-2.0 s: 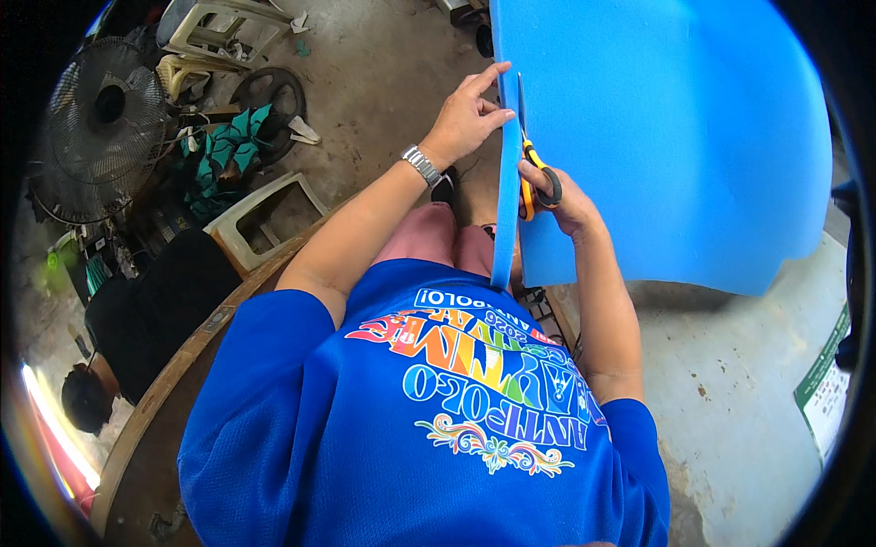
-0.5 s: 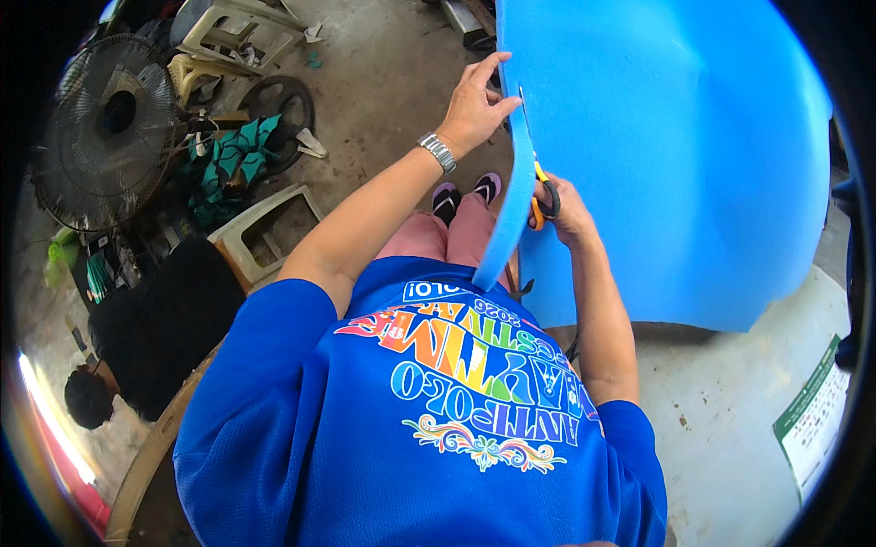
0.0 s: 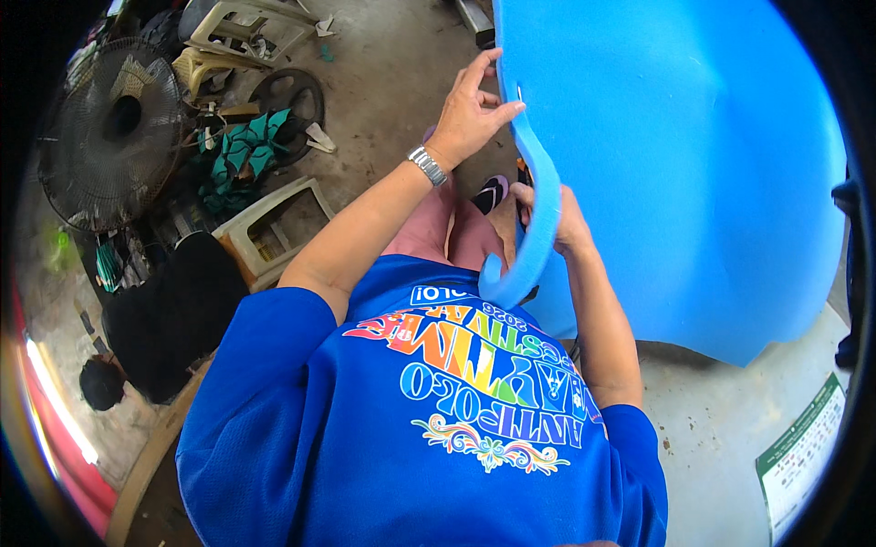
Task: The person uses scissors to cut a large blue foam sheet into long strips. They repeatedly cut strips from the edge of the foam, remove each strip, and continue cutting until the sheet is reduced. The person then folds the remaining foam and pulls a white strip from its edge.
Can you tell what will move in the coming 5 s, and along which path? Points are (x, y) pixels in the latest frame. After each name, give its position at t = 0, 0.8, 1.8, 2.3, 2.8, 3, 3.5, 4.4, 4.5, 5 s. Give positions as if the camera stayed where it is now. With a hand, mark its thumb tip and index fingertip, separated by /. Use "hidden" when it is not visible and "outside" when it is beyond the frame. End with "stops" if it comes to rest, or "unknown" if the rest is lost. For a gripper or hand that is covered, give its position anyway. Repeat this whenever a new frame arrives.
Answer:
yellow and black scissors: (524, 175) (529, 147) (526, 126) (529, 134) (533, 133) (536, 120) (544, 111) (549, 73) (549, 64) (546, 47)
large blue foam sheet: (677, 164) (671, 134) (671, 107) (677, 126) (684, 129) (690, 126) (697, 131) (710, 136) (711, 139) (699, 130)
long blue foam strip: (543, 178) (570, 197) (635, 185) (632, 216) (640, 231) (634, 220) (642, 217) (685, 204) (688, 194) (689, 187)
left hand: (516, 109)/(498, 52) (516, 113)/(512, 51) (519, 68)/(510, 10) (523, 69)/(511, 8) (528, 74)/(517, 11) (533, 59)/outside (544, 49)/outside (549, 22)/outside (544, 22)/outside (537, 8)/outside
right hand: (513, 183)/(516, 190) (510, 170)/(508, 168) (504, 140)/(513, 138) (505, 137)/(516, 144) (512, 134)/(517, 148) (520, 127)/(525, 129) (524, 113)/(530, 130) (541, 74)/(536, 103) (540, 61)/(536, 96) (531, 53)/(525, 89)

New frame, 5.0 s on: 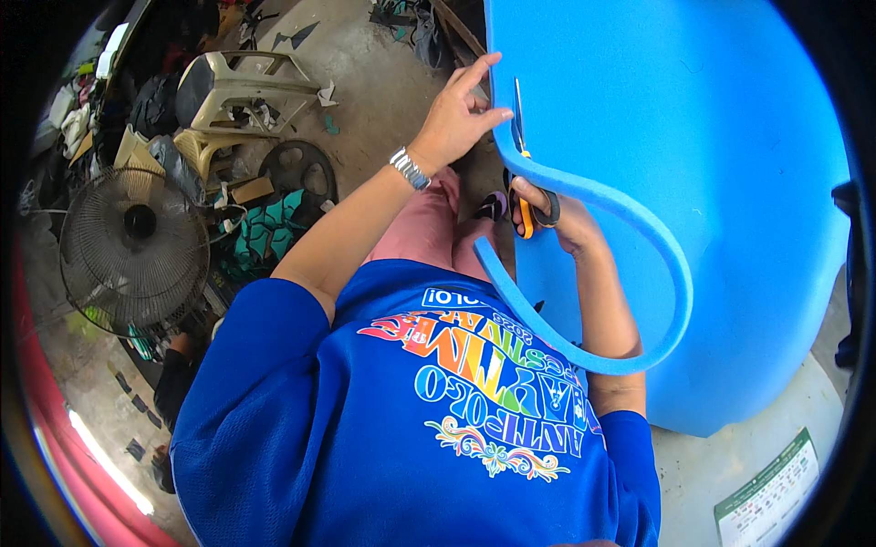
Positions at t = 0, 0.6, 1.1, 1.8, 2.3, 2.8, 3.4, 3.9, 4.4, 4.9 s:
yellow and black scissors: (526, 159) (540, 158) (543, 148) (558, 123) (559, 101) (563, 96) (568, 75) (573, 56) (571, 77) (565, 78)
large blue foam sheet: (675, 194) (698, 162) (697, 150) (716, 149) (726, 120) (737, 124) (745, 124) (747, 129) (761, 112) (761, 112)
long blue foam strip: (673, 253) (690, 166) (697, 104) (654, 39) outside outside (607, 6) outside outside outside
left hand: (508, 115)/(499, 56) (530, 125)/(519, 57) (531, 106)/(523, 39) (535, 79)/(526, 15) (536, 51)/outside (544, 32)/outside (555, 12)/outside (559, 23)/outside (499, 10)/(504, 6) unknown
right hand: (513, 173)/(515, 202) (525, 184)/(526, 195) (526, 173)/(530, 179) (540, 130)/(542, 149) (536, 113)/(544, 131) (536, 102)/(542, 120) (548, 86)/(550, 104) (541, 53)/(553, 68) (543, 90)/(563, 109) (543, 97)/(560, 101)

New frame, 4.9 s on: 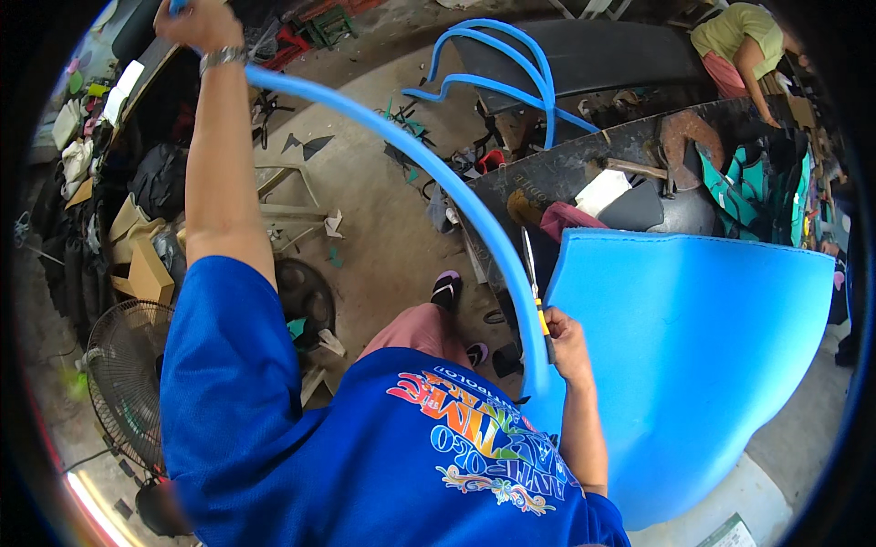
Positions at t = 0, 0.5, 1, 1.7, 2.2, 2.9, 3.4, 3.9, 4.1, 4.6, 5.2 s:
yellow and black scissors: (539, 312) (520, 317) (514, 317) (535, 384) (556, 539) (532, 536) outside outside outside outside outside
large blue foam sheet: (677, 349) (677, 349) (677, 349) (677, 349) (677, 349) (553, 491) (572, 507) (582, 497) (590, 496) (607, 498) (612, 494)
long blue foam strip: (445, 175) (507, 40) (510, 49) (538, 93) hidden hidden hidden hidden hidden hidden hidden
left hand: outside (550, 135)/(563, 138) (539, 141)/(546, 142) (490, 278)/(489, 264) (479, 518)/(471, 494) (479, 520)/(474, 506) outside/(509, 531) outside/(502, 544) outside/(509, 546) outside outside/(522, 546)
right hand: (522, 333)/(533, 328) (502, 346)/(522, 345) (497, 346)/(517, 347) (507, 417)/(523, 394) outside/(535, 534) outside/(515, 541) outside outside outside outside outside

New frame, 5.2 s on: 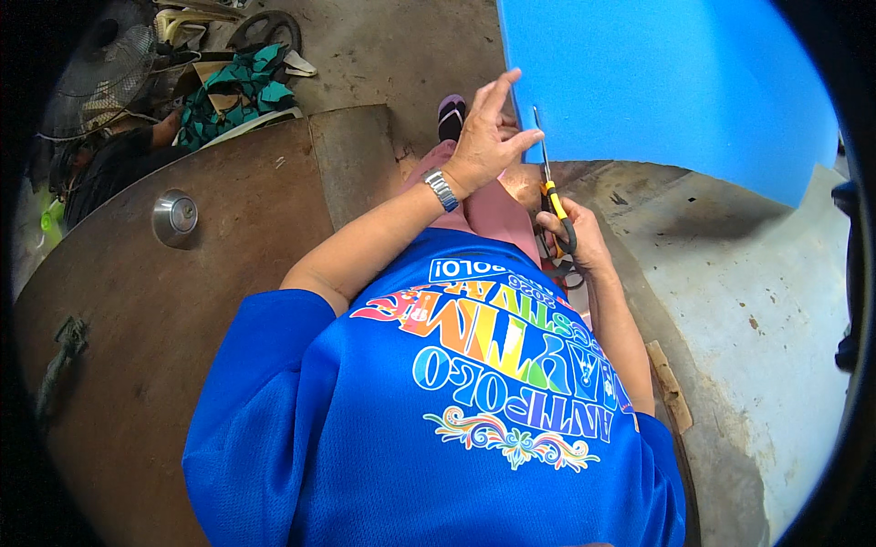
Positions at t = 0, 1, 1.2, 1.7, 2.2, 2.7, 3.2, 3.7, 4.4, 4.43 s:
yellow and black scissors: (550, 189) (539, 124) (546, 130) (546, 114) (545, 91) (553, 68) (552, 54) (549, 41) (546, 24) (547, 26)
large blue foam sheet: (664, 82) (667, 53) (670, 55) (673, 49) (679, 45) (689, 45) (687, 42) stops
long blue foam strip: (534, 145) (520, 115) (527, 109) (528, 111) (531, 108) (539, 104) (550, 97) (556, 94) stops
left hand: (533, 131)/(513, 64) (525, 97)/(506, 32) (524, 70)/(501, 9) (529, 74)/(510, 13) (529, 55)/outside (538, 41)/outside (536, 24)/outside (532, 7)/outside outside outside
right hand: (532, 205)/(541, 212) (525, 141)/(530, 164) (532, 145)/(535, 168) (529, 130)/(535, 152) (526, 106)/(532, 128) (537, 83)/(542, 110) (539, 67)/(542, 96) (536, 51)/(537, 83) (532, 31)/(536, 61) (531, 32)/(537, 61)

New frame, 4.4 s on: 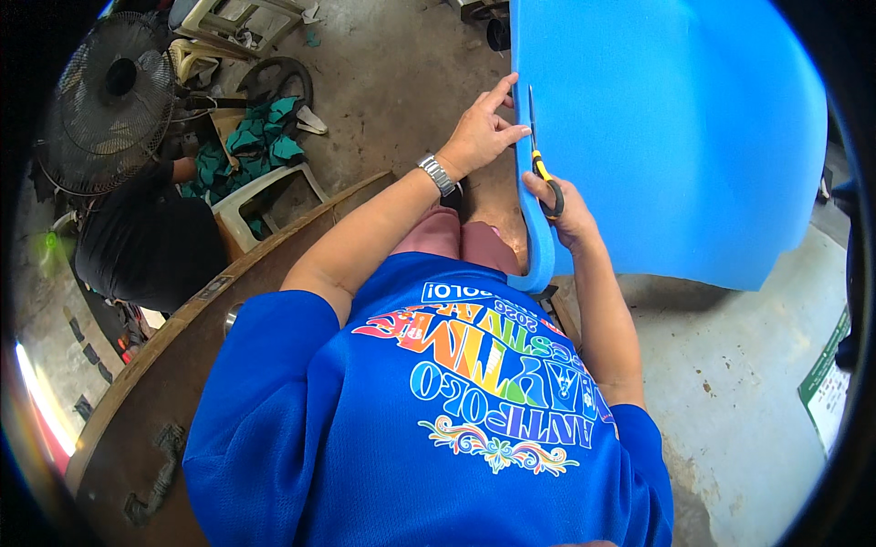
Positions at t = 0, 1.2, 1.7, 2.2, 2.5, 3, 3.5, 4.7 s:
yellow and black scissors: (538, 160) (539, 130) (546, 130) (546, 142) (546, 155) stops
large blue foam sheet: (668, 139) (676, 138) (680, 134) (681, 146) (687, 136) (692, 143) (696, 154) (703, 178)
long blue foam strip: (537, 219) (565, 213) (529, 203) (482, 213) (467, 203) (456, 213) (453, 225) (425, 246)
left hand: (527, 132)/(517, 76) (528, 97)/(510, 46) (537, 101)/(518, 43) (540, 115)/(519, 45) (538, 102)/(516, 34) (536, 122)/(522, 57) (540, 132)/(531, 61) (545, 132)/(534, 62)
right hand: (523, 172)/(525, 189) (524, 143)/(530, 166) (534, 144)/(532, 163) (532, 155)/(533, 172) (531, 172)/(535, 187) stops

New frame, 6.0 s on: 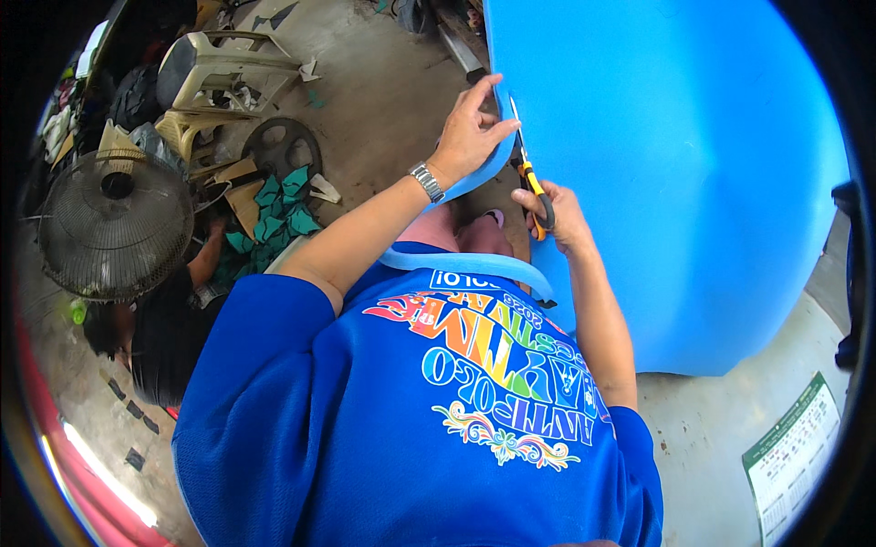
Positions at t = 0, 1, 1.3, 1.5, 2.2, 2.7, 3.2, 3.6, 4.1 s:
yellow and black scissors: (527, 171) (512, 107) (518, 116) (520, 102) (520, 93) (523, 82) (528, 73) (526, 76) (528, 61)
large blue foam sheet: (673, 178) (661, 107) (668, 104) (670, 110) (673, 106) (684, 105) (692, 109) stops
long blue foam strip: (394, 257) (375, 184) (369, 182) (372, 182) (372, 180) (369, 174) (368, 178) (363, 177) (354, 188)
left hand: (514, 125)/(495, 70) (498, 85)/(488, 31) (507, 71)/(503, 15) (512, 82)/(507, 25) (512, 70)/(500, 17) (512, 62)/(505, 9) (515, 55)/outside (512, 17)/outside (513, 12)/outside
right hand: (512, 191)/(523, 204) (498, 119)/(500, 138) (503, 131)/(510, 149) (511, 117)/(512, 139) (507, 105)/(512, 128) (509, 92)/(514, 117) (514, 81)/(516, 106) (507, 89)/(514, 110) (510, 75)/(522, 94)

